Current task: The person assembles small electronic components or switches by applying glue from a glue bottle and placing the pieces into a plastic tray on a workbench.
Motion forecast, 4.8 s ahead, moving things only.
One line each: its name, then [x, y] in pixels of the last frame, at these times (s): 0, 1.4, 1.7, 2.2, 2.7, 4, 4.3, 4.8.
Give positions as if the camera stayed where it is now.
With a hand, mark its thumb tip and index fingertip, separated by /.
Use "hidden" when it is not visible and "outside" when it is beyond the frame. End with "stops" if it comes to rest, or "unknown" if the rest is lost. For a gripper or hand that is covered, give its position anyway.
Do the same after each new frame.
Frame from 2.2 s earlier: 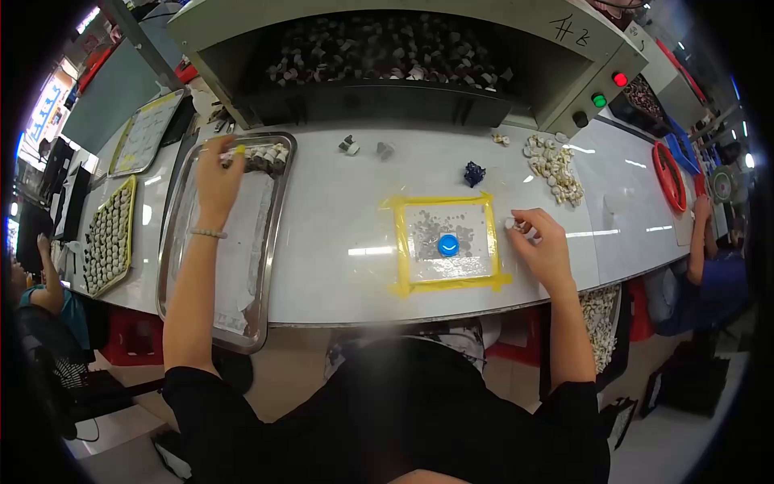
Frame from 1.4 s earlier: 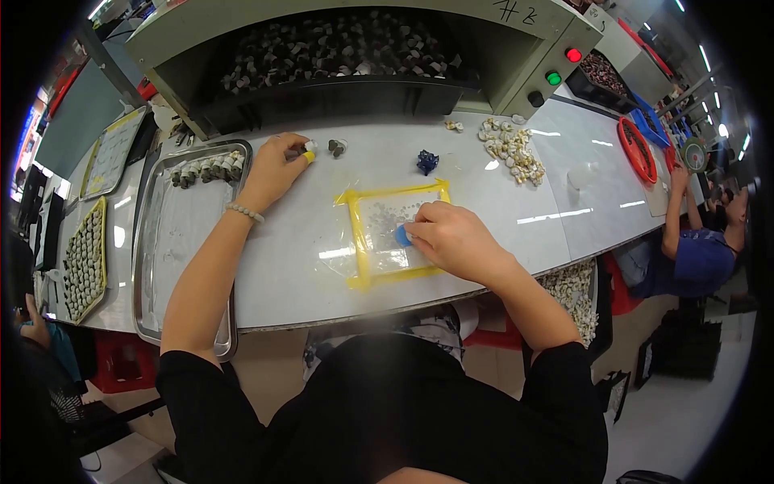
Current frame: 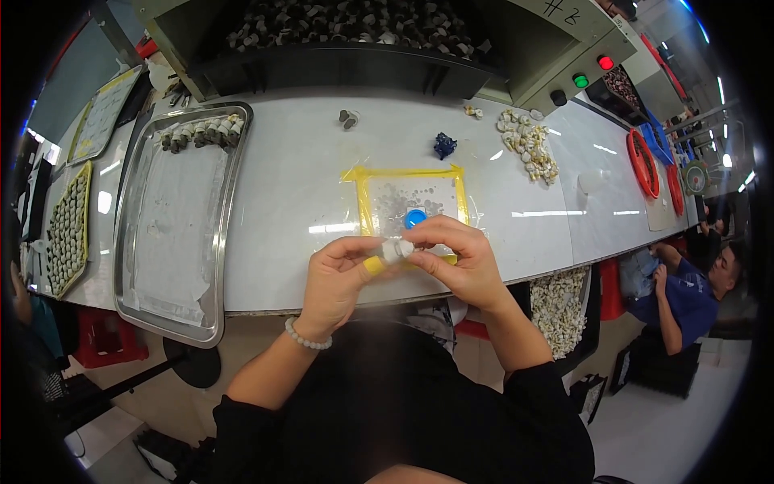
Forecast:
dark and white figure base: [388, 252] [388, 249] [392, 248] [392, 255] [364, 267] hidden hidden hidden
white and yellow figure top: [405, 248] [426, 225] [418, 242] [407, 251] [382, 264] hidden hidden hidden
dark and white figure base: [348, 119] [348, 119] [348, 119] [348, 119] [348, 119] hidden [340, 131] [336, 277]
white and yellow figure top: hidden hidden hidden hidden hidden [456, 215] [424, 219] [425, 224]
left hand: [376, 258]/[380, 238] [378, 258]/[378, 238] [379, 258]/[379, 237] [381, 261]/[383, 241] [360, 279]/[363, 259] [345, 132]/[356, 106] [339, 139]/[355, 128] [329, 282]/[338, 256]
right hand: [410, 259]/[404, 233] [433, 234]/[425, 214] [420, 252]/[415, 227] [414, 260]/[407, 238] [469, 188]/[466, 175] [456, 222]/[450, 204] [431, 225]/[426, 213] [433, 228]/[422, 219]

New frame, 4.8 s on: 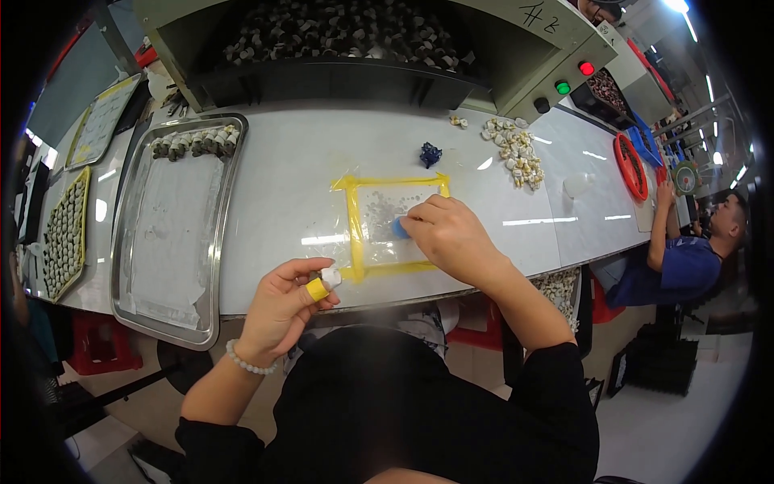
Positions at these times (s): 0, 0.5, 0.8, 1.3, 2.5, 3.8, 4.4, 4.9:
dark and white figure base: [327, 278] [377, 253] [378, 253] [377, 264] hidden hidden hidden hidden
white and yellow figure top: [412, 231] [413, 236] [401, 249] [399, 258] hidden hidden hidden hidden
left hand: [320, 285]/[329, 261] [373, 262]/[375, 242] [375, 266]/[377, 244] [380, 270]/[382, 256] [145, 149]/[136, 135] [410, 297]/[424, 278] [386, 293]/[397, 275] [382, 292]/[394, 271]
right hand: [420, 235]/[409, 225] [417, 244]/[411, 226] [407, 256]/[399, 238] [407, 267]/[398, 252] [490, 235]/[487, 225] [530, 306]/[534, 311] [519, 296]/[531, 296] [540, 298]/[548, 296]

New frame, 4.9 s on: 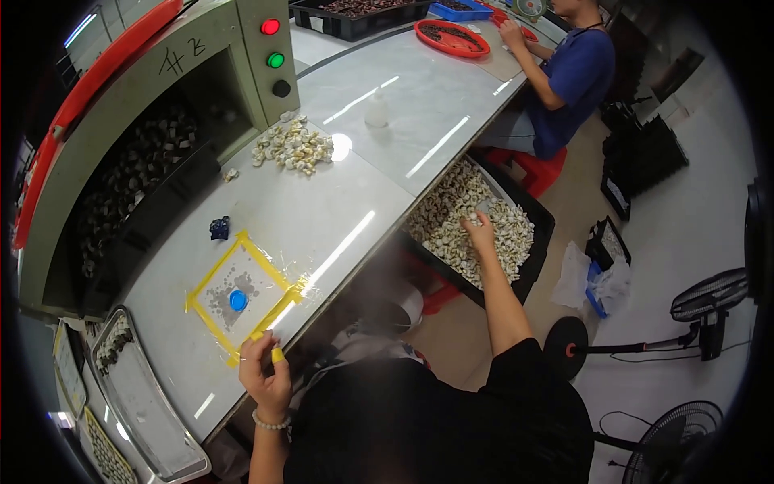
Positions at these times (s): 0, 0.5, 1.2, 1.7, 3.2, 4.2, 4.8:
handful of white and yellow figure tops: [474, 219] [369, 163] [262, 179] hidden hidden hidden hidden
handful of dark and white figure bases: hidden hidden hidden hidden [155, 190] [155, 307] [173, 337]
left hand: [276, 353]/[266, 334] [269, 370]/[254, 347] [119, 231]/[101, 222] [150, 211]/[137, 204] [153, 185]/[147, 172] [160, 313]/[148, 289] [170, 358]/[146, 326]
right hand: [461, 221]/[471, 211] [352, 169]/[352, 148] [232, 182]/[227, 164] [170, 171]/[178, 149] [132, 167]/[145, 166] [142, 294]/[147, 283] [166, 324]/[158, 313]

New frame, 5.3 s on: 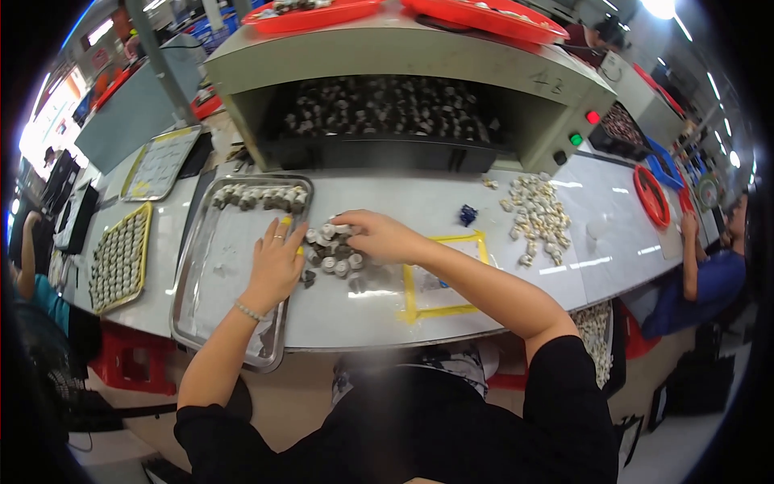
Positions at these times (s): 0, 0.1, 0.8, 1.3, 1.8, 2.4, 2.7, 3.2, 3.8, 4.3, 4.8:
dark and white figure base: hidden hidden [385, 271] [380, 270] [390, 275] [424, 295] [426, 297] [424, 294] [428, 297] [432, 304] [398, 307]
white and yellow figure top: hidden hidden [528, 259] [516, 264] [482, 276] [468, 279] [452, 280] [458, 278] [442, 297] [443, 304] [408, 305]
left hand: [297, 254]/[302, 226] [297, 253]/[304, 224] [379, 307]/[384, 277] [373, 286]/[382, 266] [383, 290]/[385, 264] [423, 308]/[420, 287] [422, 307]/[422, 288] [419, 302]/[421, 288] [420, 304]/[423, 291] [422, 311]/[426, 297] [397, 320]/[396, 305]
right hand: [350, 242]/[332, 221] [347, 245]/[329, 224] [533, 265]/[534, 252] [520, 270]/[519, 256] [487, 283]/[487, 271] [471, 285]/[467, 269] [457, 284]/[452, 271] [460, 286]/[456, 271] [446, 302]/[441, 283] [448, 310]/[441, 293] [487, 281]/[486, 265]

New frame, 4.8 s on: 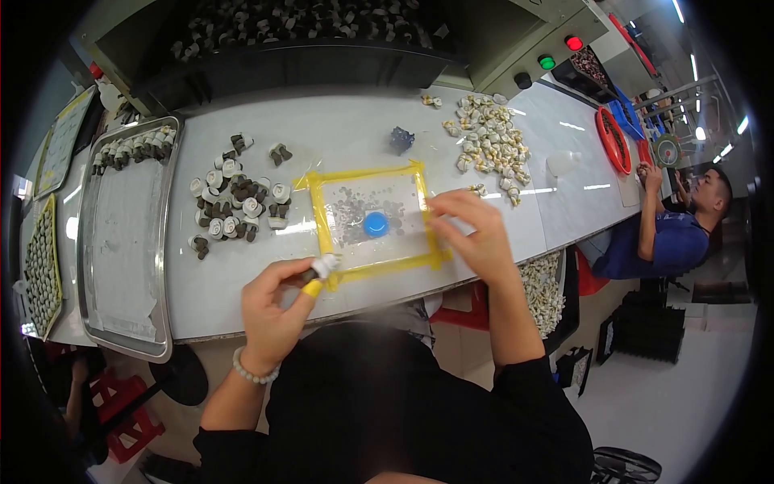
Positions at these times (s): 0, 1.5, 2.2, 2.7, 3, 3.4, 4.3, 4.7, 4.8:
dark and white figure base: [317, 270] hidden [251, 270] stops
white and yellow figure top: [331, 261] hidden [271, 260] stops
dark and white figure base: [278, 217] [323, 255] [354, 253] [354, 255] [352, 258] [305, 285] [277, 288] stops
white and yellow figure top: [476, 190] [386, 224] [386, 229] [372, 251] [365, 255] [309, 270] [286, 264] stops
dark and white figure base: [248, 227] [248, 227] [248, 227] [248, 227] [248, 227] [248, 227] [297, 259] [324, 276] [340, 279]
white and yellow figure top: hidden hidden hidden hidden hidden hidden [433, 221] [418, 220] [406, 223]
left hand: [317, 286]/[314, 265] [332, 265]/[325, 245] [348, 265]/[347, 242] [344, 265]/[346, 246] [346, 268]/[349, 251] [306, 304]/[309, 286] [247, 238]/[258, 209] [312, 292]/[327, 258] [328, 297]/[341, 261]
right hand: [431, 228]/[431, 207] [400, 230]/[388, 216] [397, 238]/[384, 216] [383, 260]/[370, 237] [379, 264]/[363, 243] [462, 179]/[467, 166] [434, 230]/[436, 212] [420, 226]/[416, 210] [410, 229]/[403, 212]

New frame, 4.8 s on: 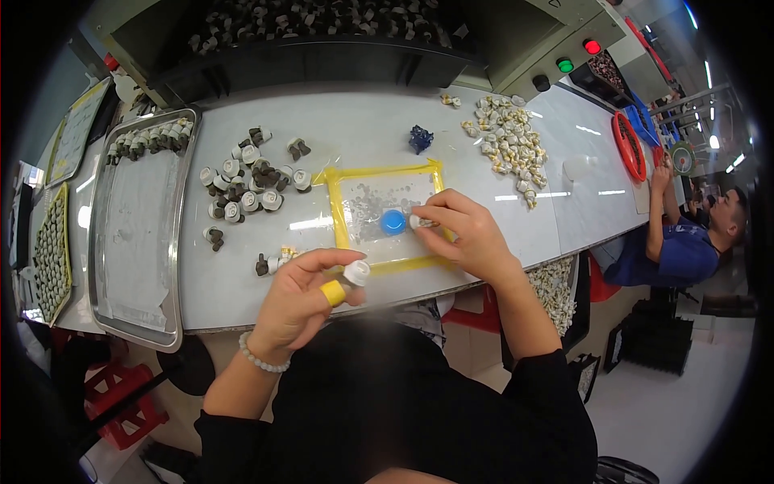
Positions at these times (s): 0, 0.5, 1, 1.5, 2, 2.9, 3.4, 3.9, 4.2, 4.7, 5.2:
dark and white figure base: [353, 275] [362, 262] [375, 257] [382, 263] [364, 269] [309, 280] [307, 293] [320, 285] [249, 268] [170, 166] hidden
white and yellow figure top: [421, 221] [416, 229] [412, 237] [399, 261] [382, 265] [320, 273] [318, 280] [329, 282] [263, 257] [180, 153] hidden
left hand: [340, 293]/[355, 257] [356, 276]/[367, 247] [368, 272]/[366, 244] [373, 276]/[374, 252] [295, 288]/[295, 245] [297, 297]/[293, 254] [292, 287]/[292, 255] [320, 299]/[311, 265] [257, 283]/[236, 250] [180, 169]/[168, 155] [198, 218]/[169, 178]
right hand: [424, 228]/[418, 210] [408, 228]/[399, 212] [414, 245]/[405, 222] [403, 268]/[394, 245] [384, 278]/[373, 260] [345, 285]/[327, 278] [343, 291]/[325, 283] [344, 289]/[329, 271] [356, 291]/[342, 271] [358, 290]/[345, 274] [564, 143]/[579, 133]

